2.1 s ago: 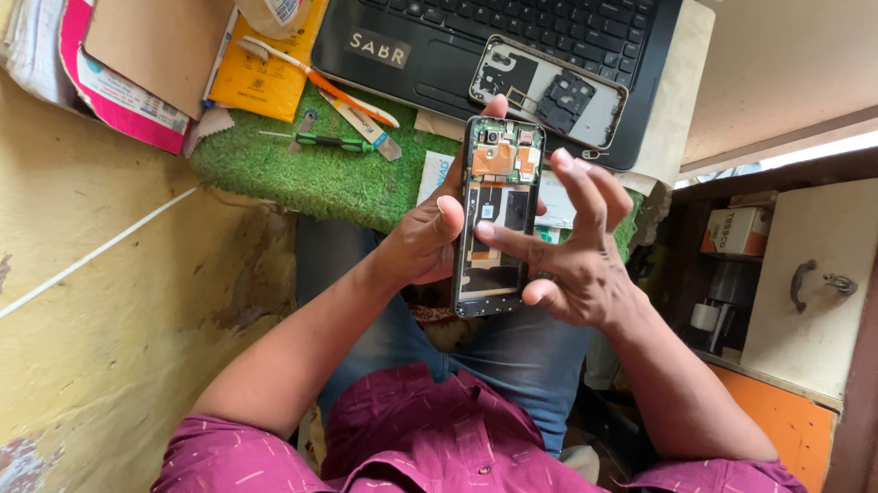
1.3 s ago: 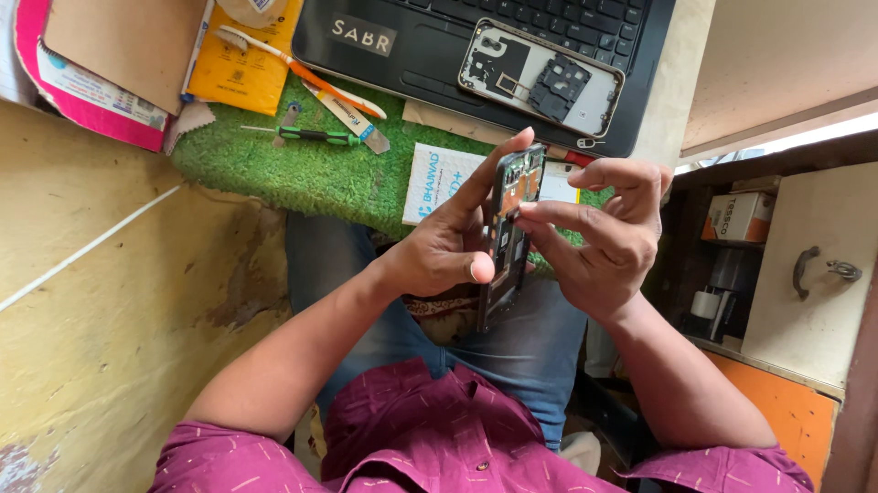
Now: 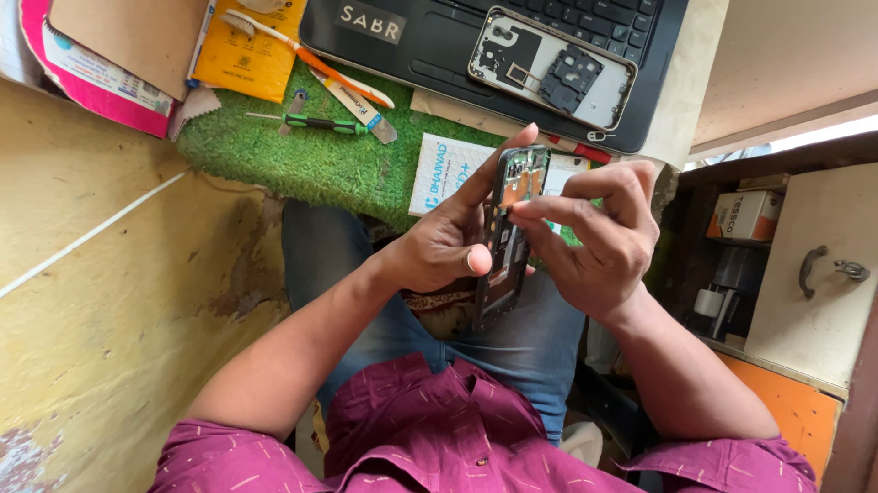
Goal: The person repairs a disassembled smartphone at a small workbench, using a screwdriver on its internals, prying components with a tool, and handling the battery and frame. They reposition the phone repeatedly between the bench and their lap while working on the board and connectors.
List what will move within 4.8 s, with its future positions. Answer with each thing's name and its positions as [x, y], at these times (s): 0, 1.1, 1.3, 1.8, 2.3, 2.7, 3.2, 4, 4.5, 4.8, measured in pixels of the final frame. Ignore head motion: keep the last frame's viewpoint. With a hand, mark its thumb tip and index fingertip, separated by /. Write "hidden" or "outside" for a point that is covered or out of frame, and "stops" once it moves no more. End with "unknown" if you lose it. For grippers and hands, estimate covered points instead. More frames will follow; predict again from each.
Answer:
opened black smartphone: [510, 233] [506, 226] [502, 209] [503, 196] [501, 197] [500, 200] [496, 208] [487, 201] [457, 170] [459, 173]
left hand: [477, 264]/[522, 131] [453, 209]/[519, 132] [445, 183]/[506, 118] [463, 168]/[507, 101] [473, 184]/[512, 132] [472, 190]/[516, 131] [478, 189]/[512, 160] [485, 188]/[504, 144] [457, 155]/[470, 122] [461, 160]/[476, 130]
right hand: [516, 216]/[528, 203] [521, 220]/[532, 215] [551, 186]/[567, 185] [528, 187]/[521, 159] [508, 205]/[519, 176] [502, 207]/[512, 178] [502, 214]/[502, 204] [590, 166]/[604, 162] [614, 126]/[607, 117] [588, 147]/[577, 145]

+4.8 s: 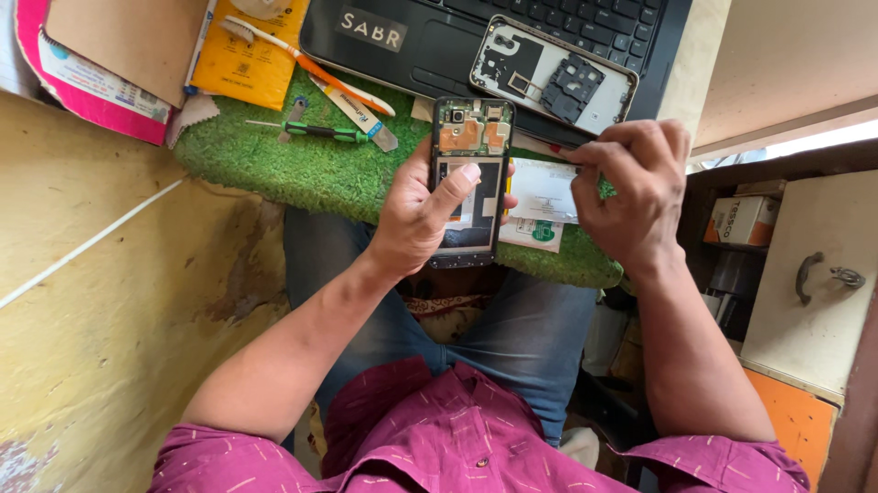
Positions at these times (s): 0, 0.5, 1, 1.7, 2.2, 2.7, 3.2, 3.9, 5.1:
opened black smartphone: [468, 182] [480, 218] [462, 208] [482, 207] [491, 207] [495, 199] [500, 191] [502, 185] [511, 184]
small thin metal blade: [294, 116] [294, 116] [276, 130] [613, 67] [532, 183] [534, 180] [543, 173] [544, 170] [533, 172]
left hand: [471, 170]/[486, 141] [470, 211]/[495, 166] [463, 205]/[481, 163] [493, 194]/[491, 136] [500, 199]/[487, 119] [508, 192]/[496, 109] [511, 188]/[501, 108] [509, 178]/[491, 103] [515, 186]/[491, 101]
right hand: [593, 163]/[582, 160] [484, 190]/[480, 151] [295, 126]/[299, 123] [633, 87]/[628, 77] [541, 194]/[545, 179] [545, 195]/[549, 183] [555, 187]/[562, 175] [555, 182]/[556, 173] [540, 189]/[546, 177]

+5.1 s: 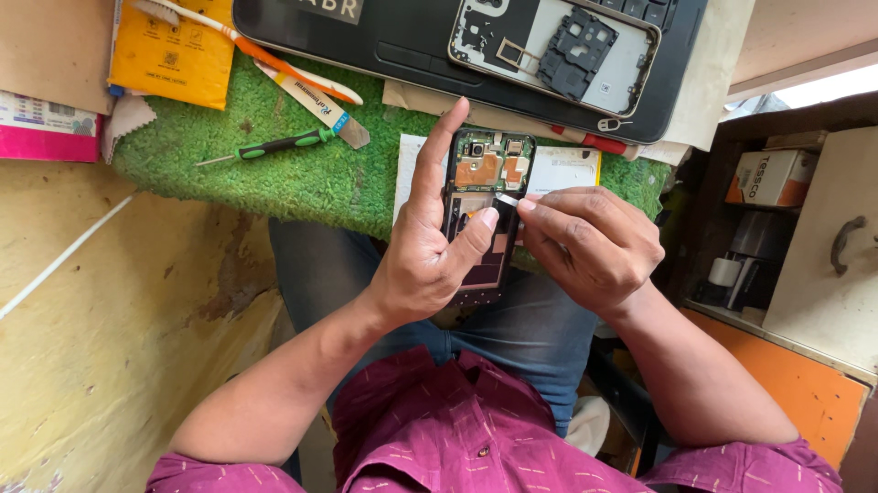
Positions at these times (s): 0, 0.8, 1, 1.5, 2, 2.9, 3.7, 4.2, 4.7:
left hand: [491, 215]/[452, 114] [484, 208]/[443, 115] [484, 210]/[443, 117] [490, 212]/[447, 121] [489, 214]/[447, 123] [475, 206]/[450, 133] [476, 208]/[451, 132] stops
right hand: [524, 210]/[529, 203] [509, 211]/[510, 207] [510, 214]/[511, 202] [517, 217]/[513, 199] [515, 211]/[514, 196] [509, 222]/[504, 207] [509, 223]/[502, 209] [508, 222]/[514, 204] [502, 222]/[517, 219]

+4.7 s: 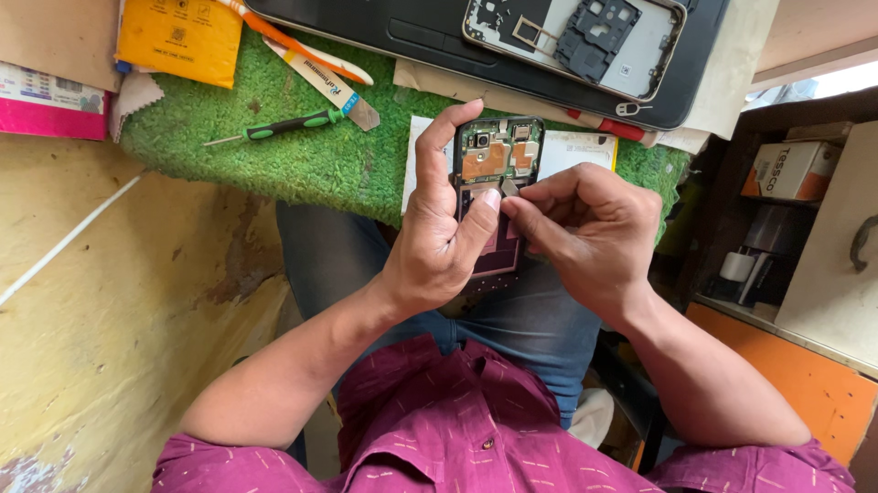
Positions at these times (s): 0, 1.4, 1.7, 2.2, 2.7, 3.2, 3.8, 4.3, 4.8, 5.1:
small thin metal blade: [510, 189] hidden hidden hidden hidden hidden hidden hidden hidden [535, 170]
left hand: [491, 192]/[470, 109] [503, 207]/[473, 130] [508, 209]/[476, 132] [512, 210]/[475, 132] [511, 210]/[475, 135] [510, 211]/[470, 134] [499, 210]/[460, 126] [511, 221]/[471, 150] [496, 214]/[460, 133] [494, 208]/[464, 126]
right hand: [513, 204]/[529, 202] [539, 175]/[555, 172] [535, 173]/[553, 168] [531, 171]/[550, 165] [537, 169]/[559, 169] [532, 172]/[552, 175] [537, 176]/[553, 171] [532, 175]/[554, 180] [544, 176]/[549, 168] [543, 169]/[545, 170]

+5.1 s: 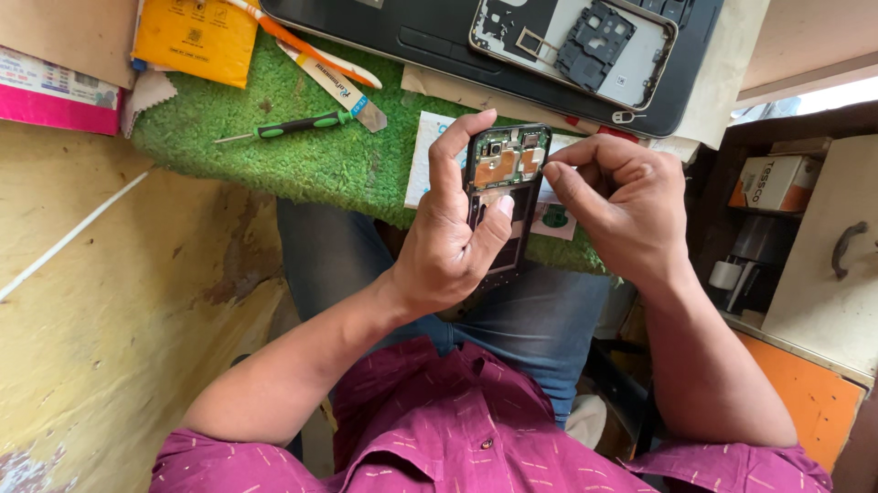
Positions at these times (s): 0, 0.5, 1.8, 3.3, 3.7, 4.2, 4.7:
left hand: [506, 202]/[481, 123] [506, 199]/[486, 120] [495, 196]/[489, 117] [498, 192]/[490, 120] stops
right hand: [551, 168]/[553, 169] [551, 169]/[552, 172] [618, 169]/[589, 114] [561, 186]/[567, 178] [558, 185]/[566, 180] stops

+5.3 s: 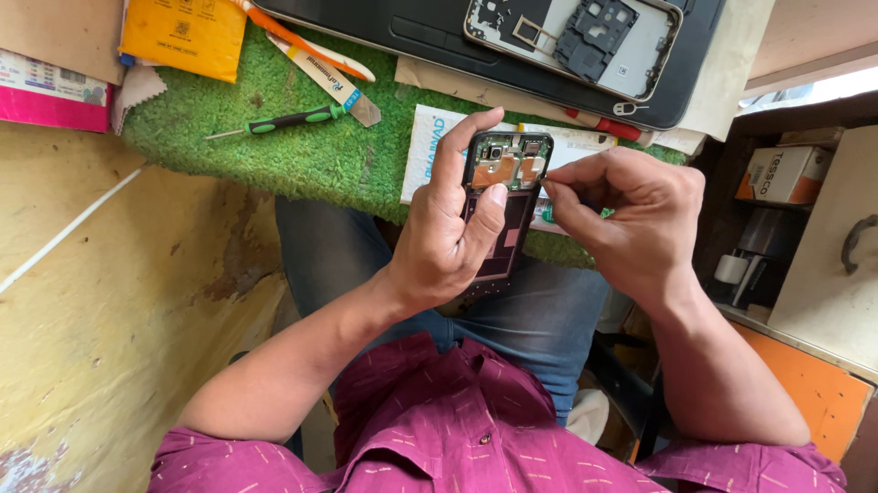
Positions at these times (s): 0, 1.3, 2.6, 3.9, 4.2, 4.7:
opened black smartphone: [498, 211] [494, 211] [488, 199] stops
small thin metal blade: [543, 179] [542, 180] hidden [513, 178] [513, 178] [505, 174]
left hand: [497, 186]/[484, 117] [494, 187]/[477, 116] [476, 171]/[471, 106] [481, 179]/[460, 97] stops
right hand: [557, 186]/[559, 176] [554, 181]/[557, 174] [550, 175]/[553, 148] [534, 193]/[528, 181] [532, 196]/[527, 181] [526, 206]/[507, 184]

